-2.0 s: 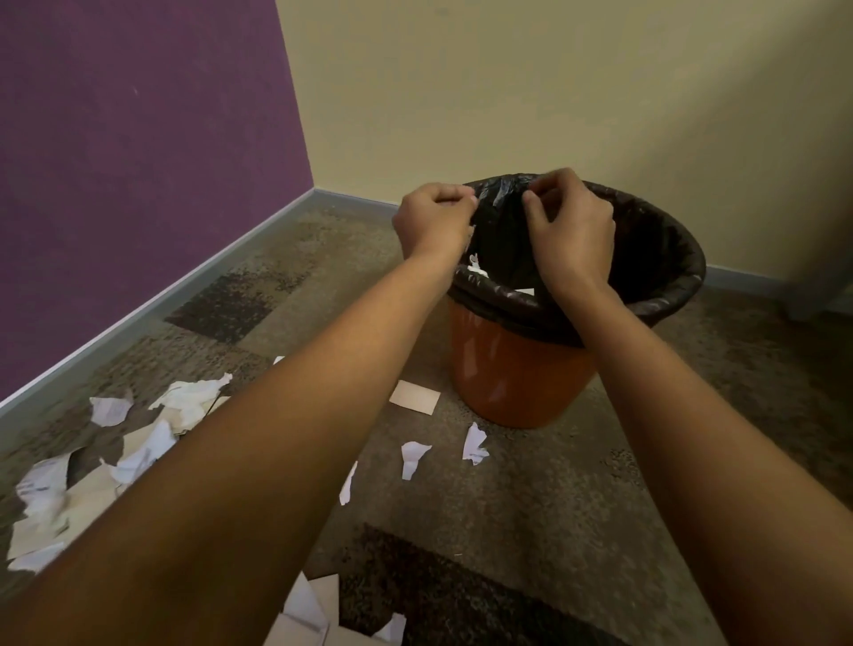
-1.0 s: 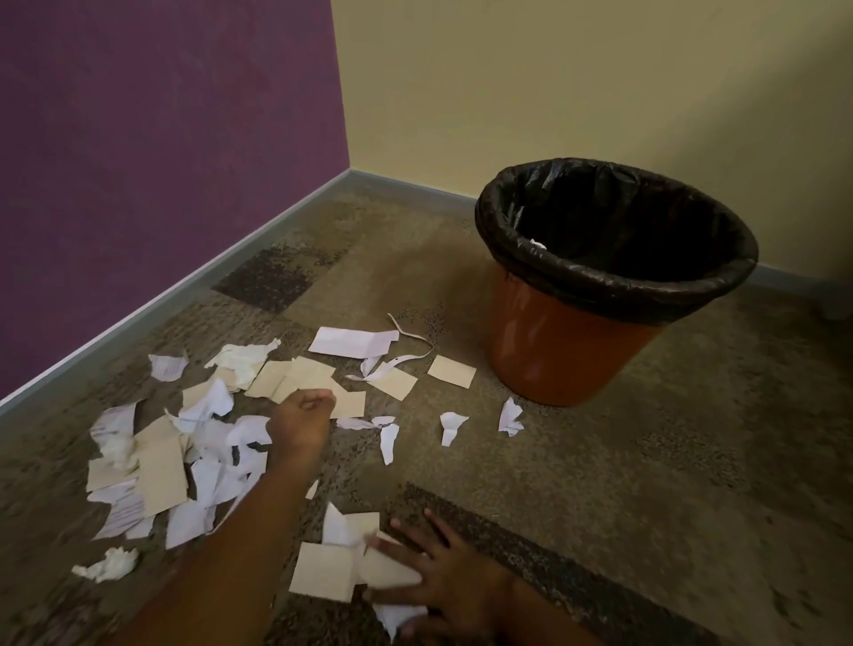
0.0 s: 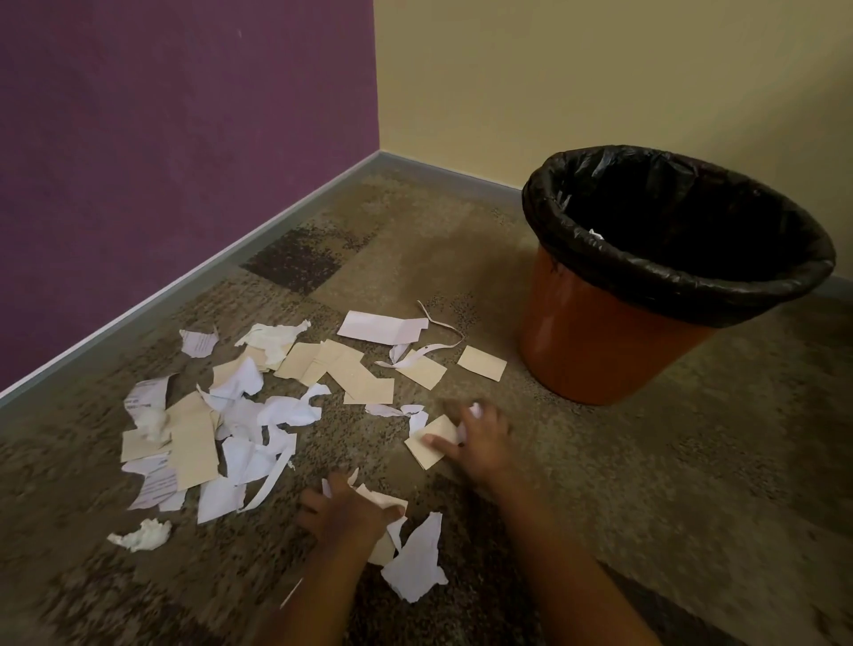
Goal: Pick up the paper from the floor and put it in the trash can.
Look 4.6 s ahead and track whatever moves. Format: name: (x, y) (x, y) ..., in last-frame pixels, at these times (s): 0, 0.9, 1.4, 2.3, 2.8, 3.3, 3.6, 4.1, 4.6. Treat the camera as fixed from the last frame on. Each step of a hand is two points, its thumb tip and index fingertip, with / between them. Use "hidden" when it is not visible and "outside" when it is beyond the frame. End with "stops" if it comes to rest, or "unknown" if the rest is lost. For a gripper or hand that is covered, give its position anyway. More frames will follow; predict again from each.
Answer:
small stack of beige cards: (371, 513) (372, 497) (378, 451) (492, 223) (625, 160) hidden hidden hidden hidden
handful of torn white scraps: (417, 559) (399, 563) (390, 539) (646, 203) hidden hidden hidden hidden hidden
large bunch of cardboard and paper scraps: (183, 442) (183, 442) (183, 442) (183, 442) (183, 442) (183, 442) (183, 442) (183, 442) (166, 429)
beige cards with white paper strip: (421, 369) (421, 369) (421, 369) (421, 369) (421, 369) (421, 369) (421, 369) (421, 369) (398, 370)
left hand: (406, 503)/(340, 475) (402, 518)/(374, 476) (370, 470)/(360, 443) (470, 230)/(461, 202) (594, 158)/(577, 137) (623, 191)/(594, 183) (559, 168)/(575, 158) (329, 296)/(331, 290) (265, 388)/(185, 396)
right hand: (426, 434)/(447, 400) (412, 587)/(405, 493) (414, 547)/(397, 538) (670, 207)/(662, 204) (647, 239)/(652, 224) (674, 213)/(671, 208) (659, 139)/(654, 145) (417, 278)/(422, 274) (377, 366)/(417, 337)

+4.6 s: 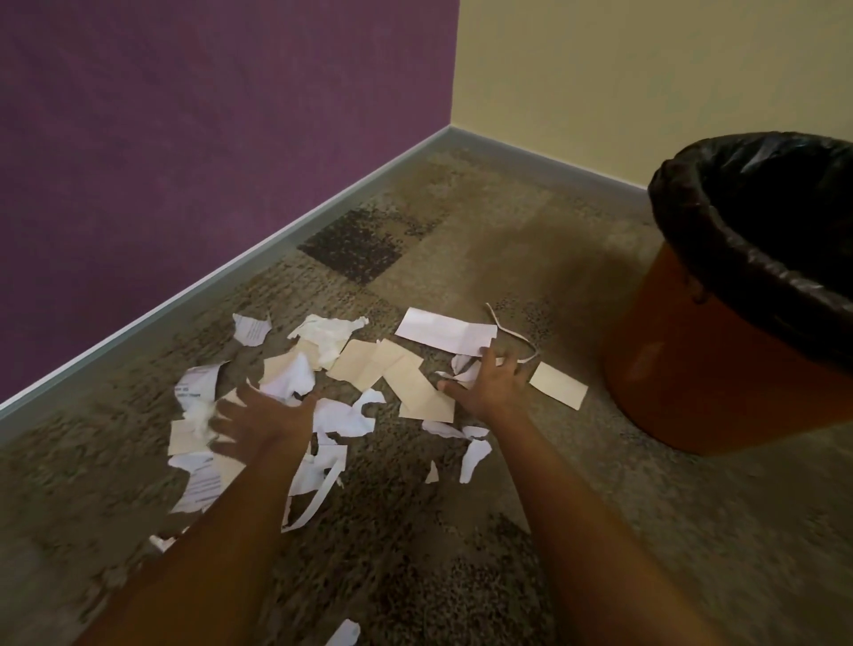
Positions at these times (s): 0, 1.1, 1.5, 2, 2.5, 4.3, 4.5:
large bunch of cardboard and paper scraps: (213, 433) (234, 411) (244, 391) (280, 319) (390, 240) (744, 288) hidden
beige cards with white paper strip: (460, 382) (398, 389) (407, 387) (536, 225) outside hidden hidden
left hand: (317, 391)/(234, 392) (249, 425)/(234, 419) (264, 419)/(245, 420) (311, 322)/(271, 332) (432, 251)/(380, 249) unknown
right hand: (440, 379)/(485, 348) (388, 409)/(411, 369) (402, 385)/(420, 359) (539, 236)/(557, 208) outside outside outside

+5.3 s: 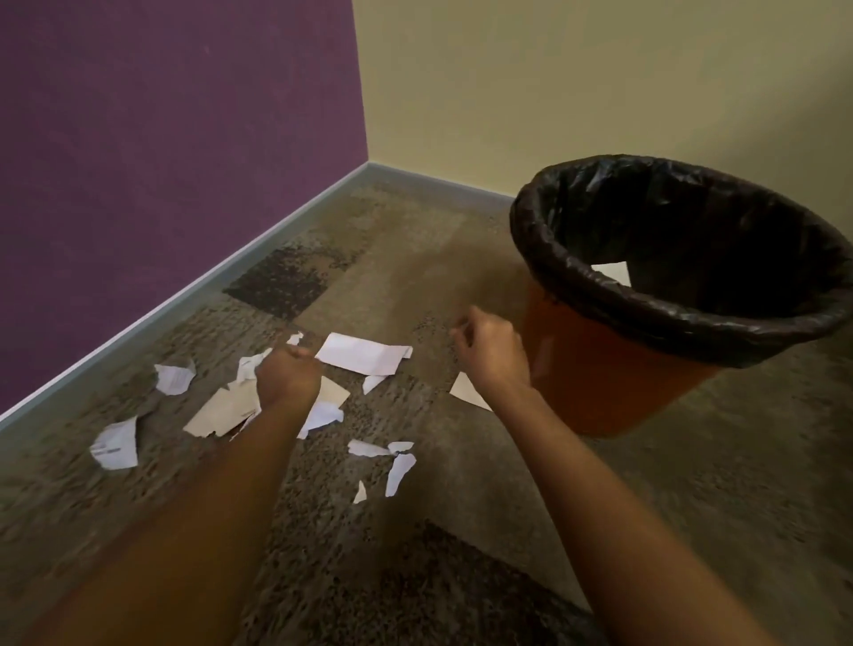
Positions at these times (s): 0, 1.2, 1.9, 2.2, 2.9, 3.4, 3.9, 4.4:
rectangular beige card: (468, 390) (391, 447) (364, 507) (404, 439) (422, 416) (563, 201) (751, 148) (696, 230)
beige card with white scrap: (329, 397) (327, 406) (309, 386) (300, 375) (312, 363) (415, 268) (655, 174) hidden
left hand: (308, 353)/(302, 358) (323, 424)/(323, 388) (309, 389)/(297, 373) (297, 376)/(288, 366) (318, 358)/(301, 349) (418, 280)/(398, 261) (660, 183)/(625, 173) (638, 216)/(623, 207)
right hand: (460, 330)/(461, 328) (382, 457)/(385, 447) (371, 510)/(363, 503) (402, 461)/(391, 413) (406, 430)/(424, 415) (524, 213)/(543, 196) (683, 153)/(711, 150) (685, 231)/(708, 225)

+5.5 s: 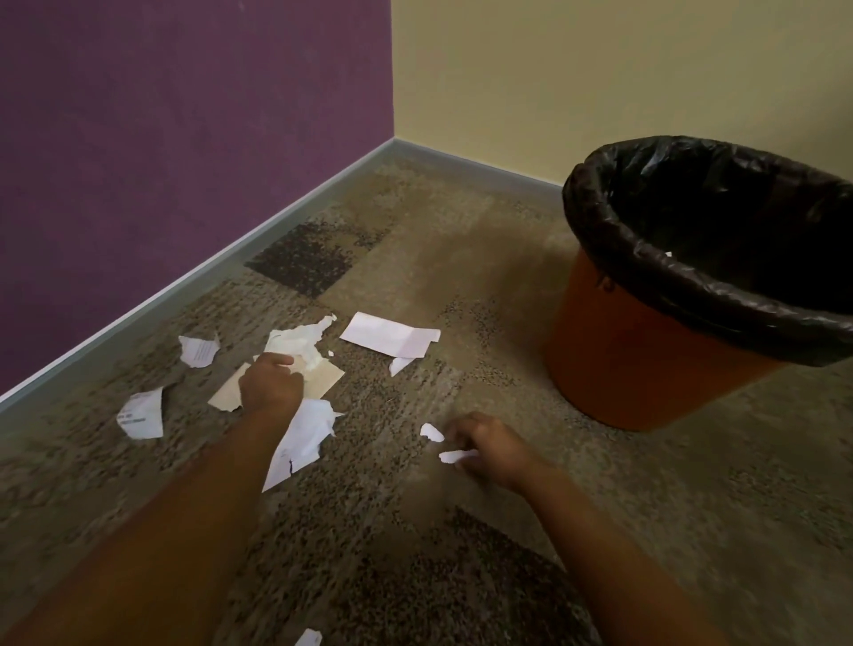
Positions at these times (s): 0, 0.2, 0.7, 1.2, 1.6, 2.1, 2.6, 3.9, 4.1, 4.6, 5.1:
long white paper sheet: (389, 336) (389, 336) (372, 330) (366, 324) (370, 313) (404, 229) (744, 59) hidden hidden hidden hidden
overlapping beige cardboard pieces: (235, 389) (272, 374) (270, 374) (273, 377) (263, 364) (240, 314) (488, 153) hidden hidden hidden hidden
left hand: (298, 377)/(295, 366) (283, 391)/(260, 380) (287, 376)/(218, 383) (291, 378)/(247, 392) (263, 371)/(248, 381) (237, 325)/(219, 328) (497, 172)/(480, 155) (502, 229)/(501, 218) (392, 286)/(396, 275) (282, 395)/(279, 397) (307, 443)/(239, 437)
right hand: (448, 461)/(449, 441) (452, 458)/(451, 454) (407, 332)/(411, 332) (404, 353)/(408, 349) (405, 337)/(410, 336) (432, 260)/(438, 257) (729, 124)/(740, 104) (746, 184)/(740, 180) (563, 207)/(559, 206) (321, 635)/(290, 635) outside

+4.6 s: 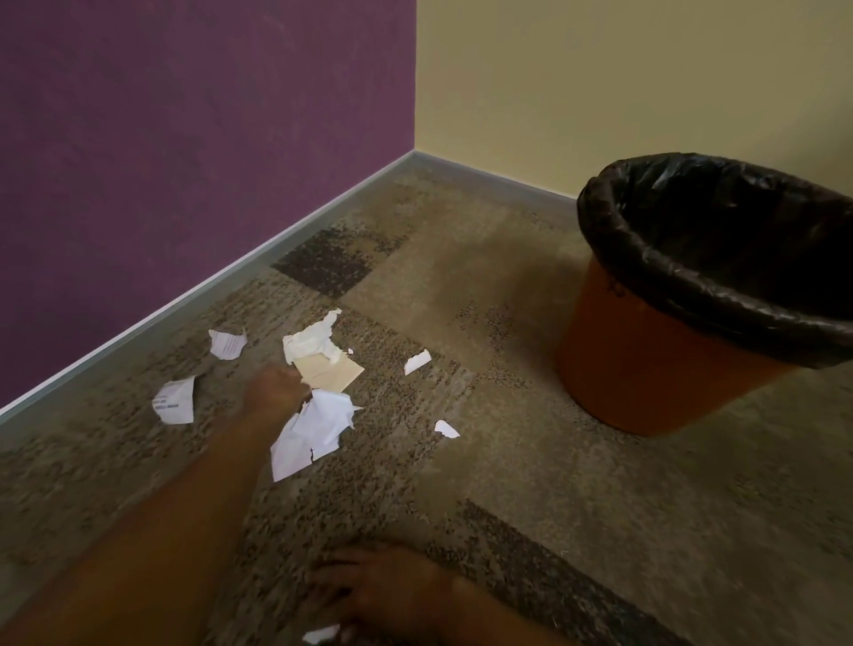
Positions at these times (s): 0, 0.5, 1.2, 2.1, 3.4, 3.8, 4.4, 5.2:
crumpled white tissue with card: (312, 340) (312, 340) (312, 340) (310, 343) (419, 189) (727, 115) hidden hidden
bunch of white paper pieces: (315, 429) (322, 427) (328, 427) (405, 372) (674, 136) outside (743, 237) hidden
left hand: (307, 386)/(303, 388) (327, 434)/(263, 426) (303, 426)/(280, 413) (335, 369)/(290, 364) (421, 236)/(400, 236) (710, 171)/(661, 179) (708, 208)/(669, 198) (472, 255)/(475, 245)
right hand: (339, 611)/(309, 610) outside (338, 441)/(336, 390) (418, 378)/(414, 359) (638, 152)/(673, 149) outside (802, 235)/(791, 233) (620, 202)/(615, 208)

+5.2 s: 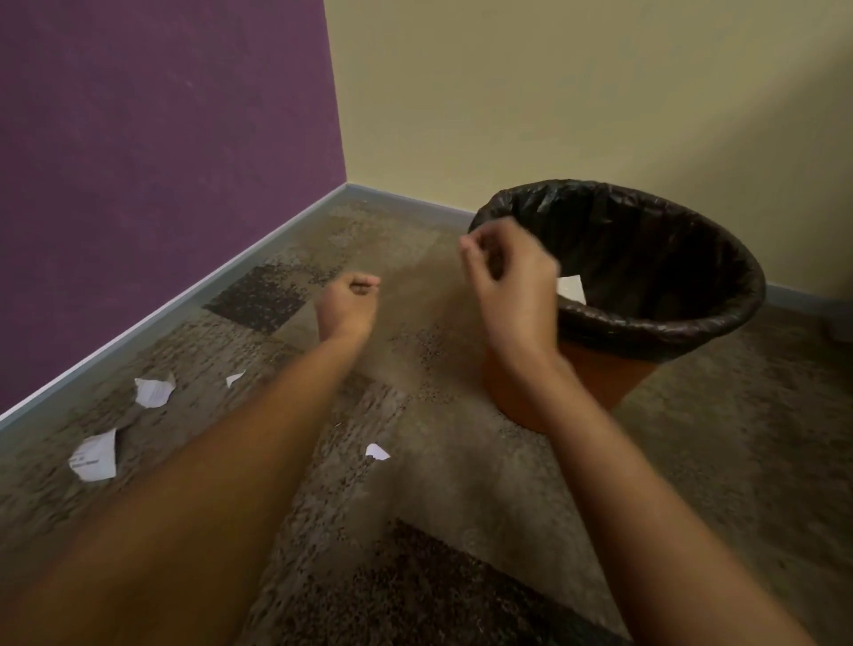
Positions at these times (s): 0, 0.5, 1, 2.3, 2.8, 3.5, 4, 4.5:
printed white paper scrap: (95, 456) (95, 456) (95, 456) (130, 424) (228, 286) (561, 181) (581, 293) hidden
small crumpled tissue: (73, 616) (73, 616) outside (136, 448) (240, 328) (552, 233) hidden hidden
small beige card: (269, 414) (269, 414) (269, 414) (278, 409) (364, 285) (673, 146) (642, 197) hidden
left hand: (371, 287)/(376, 277) (192, 486)/(194, 487) (137, 593)/(73, 619) (132, 429)/(119, 434) (244, 306)/(230, 306) (553, 203)/(533, 208) (592, 261)/(580, 251) (479, 197)/(487, 190)
right hand: (469, 235)/(469, 241) (371, 457)/(358, 433) (375, 450)/(363, 438) (263, 402)/(261, 406) (354, 258)/(360, 247) (670, 103)/(692, 72) (644, 158)/(654, 143) (608, 233)/(602, 205)

